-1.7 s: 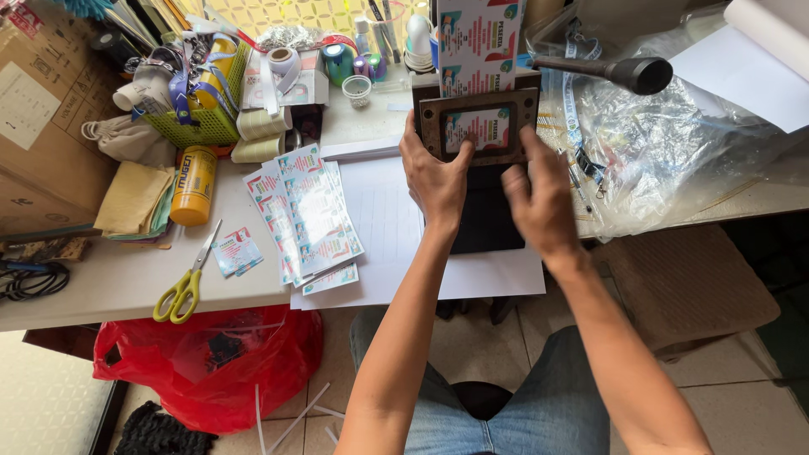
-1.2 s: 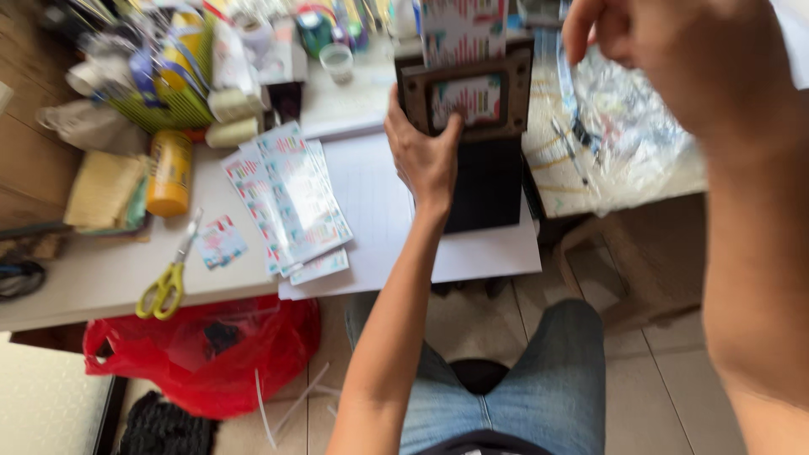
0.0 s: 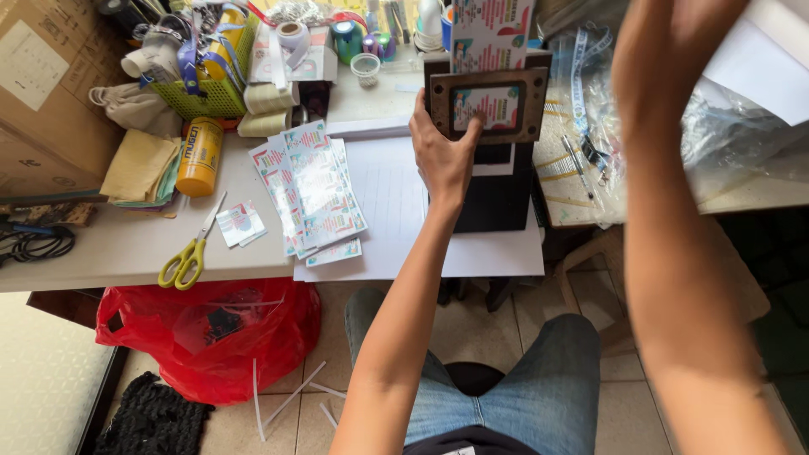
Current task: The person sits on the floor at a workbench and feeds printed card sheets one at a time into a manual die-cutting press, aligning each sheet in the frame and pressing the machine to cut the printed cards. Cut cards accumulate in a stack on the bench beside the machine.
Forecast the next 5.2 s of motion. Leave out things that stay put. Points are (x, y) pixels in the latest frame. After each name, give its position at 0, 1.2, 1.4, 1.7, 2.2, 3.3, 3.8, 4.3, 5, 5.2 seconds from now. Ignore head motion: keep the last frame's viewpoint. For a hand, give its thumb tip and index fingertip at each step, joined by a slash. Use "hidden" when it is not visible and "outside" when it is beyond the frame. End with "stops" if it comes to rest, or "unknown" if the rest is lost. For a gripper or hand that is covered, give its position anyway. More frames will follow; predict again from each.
long printed card sheet: (488, 48) (490, 48) (490, 48) (490, 48) (483, 78) (487, 86) (487, 92) stops
cut printed card: (487, 109) (484, 113) (482, 114) (467, 122) (237, 221) stops
left hand: (478, 118)/(419, 90) (481, 142)/(418, 98) (472, 135)/(434, 104) (438, 138)/(436, 127) (230, 242)/(229, 238) (448, 154)/(459, 151) (453, 159)/(462, 154) stops
right hand: outside/(694, 0) (501, 120)/(506, 92) (507, 113)/(505, 93) (503, 114)/(500, 92) (491, 125)/(490, 94) (487, 164)/(495, 129) stops

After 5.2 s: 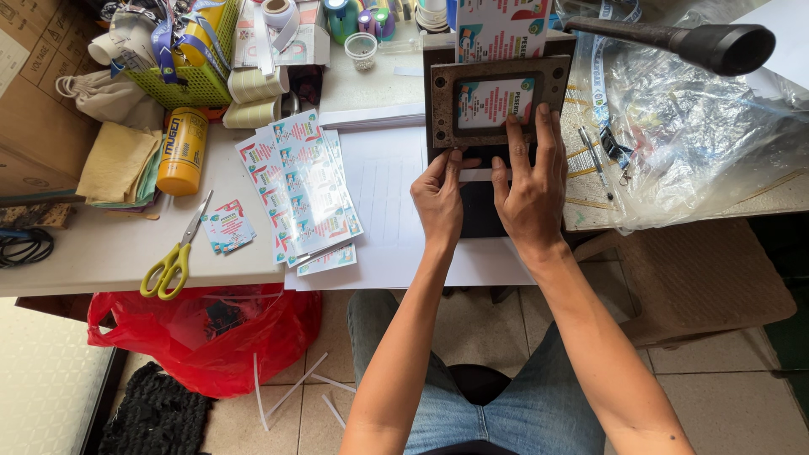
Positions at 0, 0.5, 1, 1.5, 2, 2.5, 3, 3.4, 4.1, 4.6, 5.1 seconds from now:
black press lever handle: (670, 37) (670, 37) (670, 37) (670, 37) (670, 37) (571, 185) (590, 124) (562, 184) (646, 26) stops
long printed card sheet: (497, 81) (497, 78) (497, 78) (497, 74) (496, 71) (492, 79) (489, 70) (499, 58) (498, 55) (497, 45) (497, 45)
left hand: (458, 154)/(466, 146) (458, 153)/(466, 144) (458, 154)/(465, 146) (485, 118)/(397, 98) (495, 114)/(417, 80) (492, 112)/(415, 75) (486, 111)/(415, 77) (489, 103)/(414, 69) (495, 107)/(417, 76) (484, 154)/(420, 127) (483, 179)/(460, 173)
right hand: (494, 157)/(511, 121) (495, 155)/(512, 120) (494, 156)/(512, 120) (496, 155)/(513, 118) (570, 130)/(580, 84) (574, 282)/(556, 266) (589, 255)/(572, 274) (531, 294)/(529, 296) (514, 148)/(520, 122) (505, 121)/(517, 75) (505, 134)/(521, 78)

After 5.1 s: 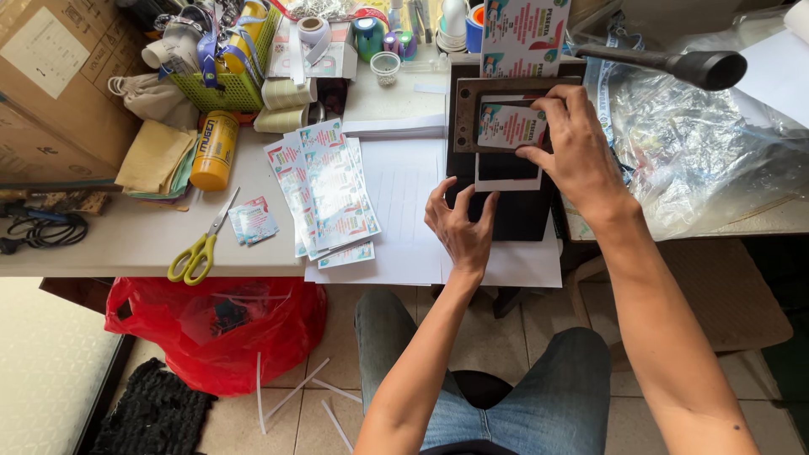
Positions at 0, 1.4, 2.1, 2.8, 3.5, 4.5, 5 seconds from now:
long printed card sheet: (518, 73) (520, 101) (511, 108) (509, 114) stops
cut printed card: (511, 126) (249, 218) stops
left hand: (497, 196)/(475, 189) (485, 197)/(480, 195) (478, 199)/(475, 195) (475, 170)/(473, 167) (475, 175)/(475, 173) (473, 171)/(474, 165) (472, 171)/(474, 164)
right hand: (521, 154)/(538, 103) (446, 214)/(443, 202) (534, 189)/(530, 186) (528, 202)/(524, 198) (532, 184)/(527, 183) stops

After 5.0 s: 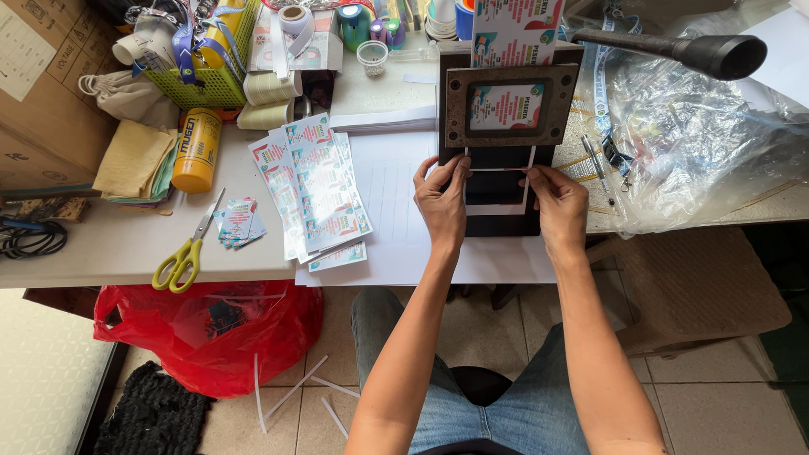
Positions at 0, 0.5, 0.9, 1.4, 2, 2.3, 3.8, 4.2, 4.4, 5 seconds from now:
black press lever handle: (667, 47) (667, 47) (667, 47) (667, 47) (667, 47) (667, 47) (640, 35) (649, 36) stops
long printed card sheet: (506, 106) (503, 106) (506, 105) (505, 104) (506, 106) (506, 106) (503, 100) (508, 100) (508, 69) (507, 129)
left hand: (467, 163)/(469, 157) (466, 163)/(468, 158) (467, 162)/(469, 158) (459, 160)/(454, 156) (504, 115)/(435, 64) (501, 116)/(434, 65) (504, 111)/(431, 66) (503, 110)/(432, 69) (497, 120)/(429, 88) (476, 177)/(467, 177)
right hand: (530, 171)/(524, 170) (529, 171)/(523, 169) (529, 171)/(524, 169) (529, 170)/(525, 168) (531, 174)/(524, 172) (701, 105)/(651, 87) (705, 31)/(678, 72) (538, 139)/(554, 118) (516, 128)/(534, 81) (525, 117)/(534, 95)

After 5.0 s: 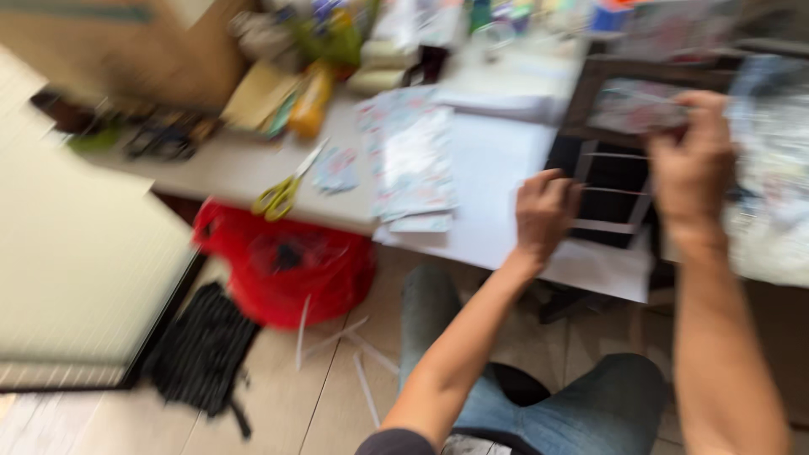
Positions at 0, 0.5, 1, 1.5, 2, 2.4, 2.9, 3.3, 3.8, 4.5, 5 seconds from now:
long printed card sheet: (626, 142) (627, 121) (630, 129) (621, 135) stops
cut printed card: (638, 107) (406, 210) (331, 169) stops
left hand: (577, 184)/(567, 182) (574, 187)/(563, 187) (575, 189)/(565, 188) (566, 193)/(560, 193) (574, 146)/(580, 146) (574, 147)/(581, 146) (572, 151)/(578, 145) stops
right hand: (653, 132)/(673, 111) (415, 190)/(413, 176) (516, 212)/(513, 201) (635, 198)/(629, 196) (625, 202)/(619, 202) (631, 189)/(624, 188) stops

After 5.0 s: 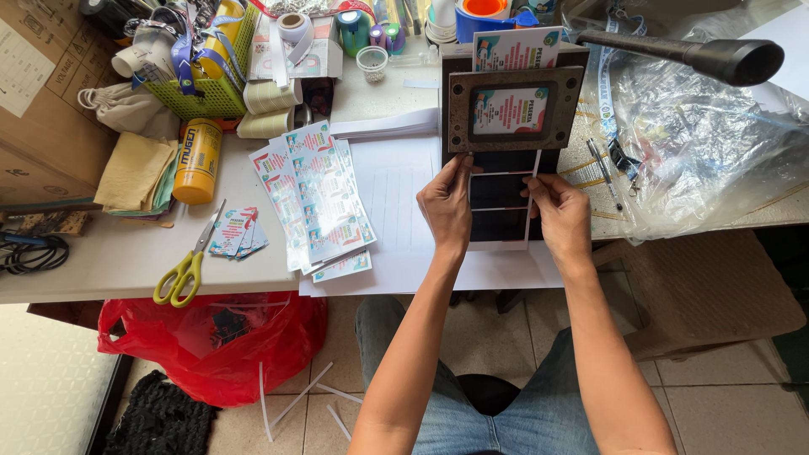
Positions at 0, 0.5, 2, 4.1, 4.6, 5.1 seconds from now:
black press lever handle: (678, 51) (678, 51) (678, 51) hidden (726, 77) (577, 202)
left hand: (467, 162)/(469, 151) (467, 162)/(468, 153) (513, 115)/(434, 76) (511, 123)/(433, 82) (513, 123)/(435, 84) (510, 112)/(431, 72)

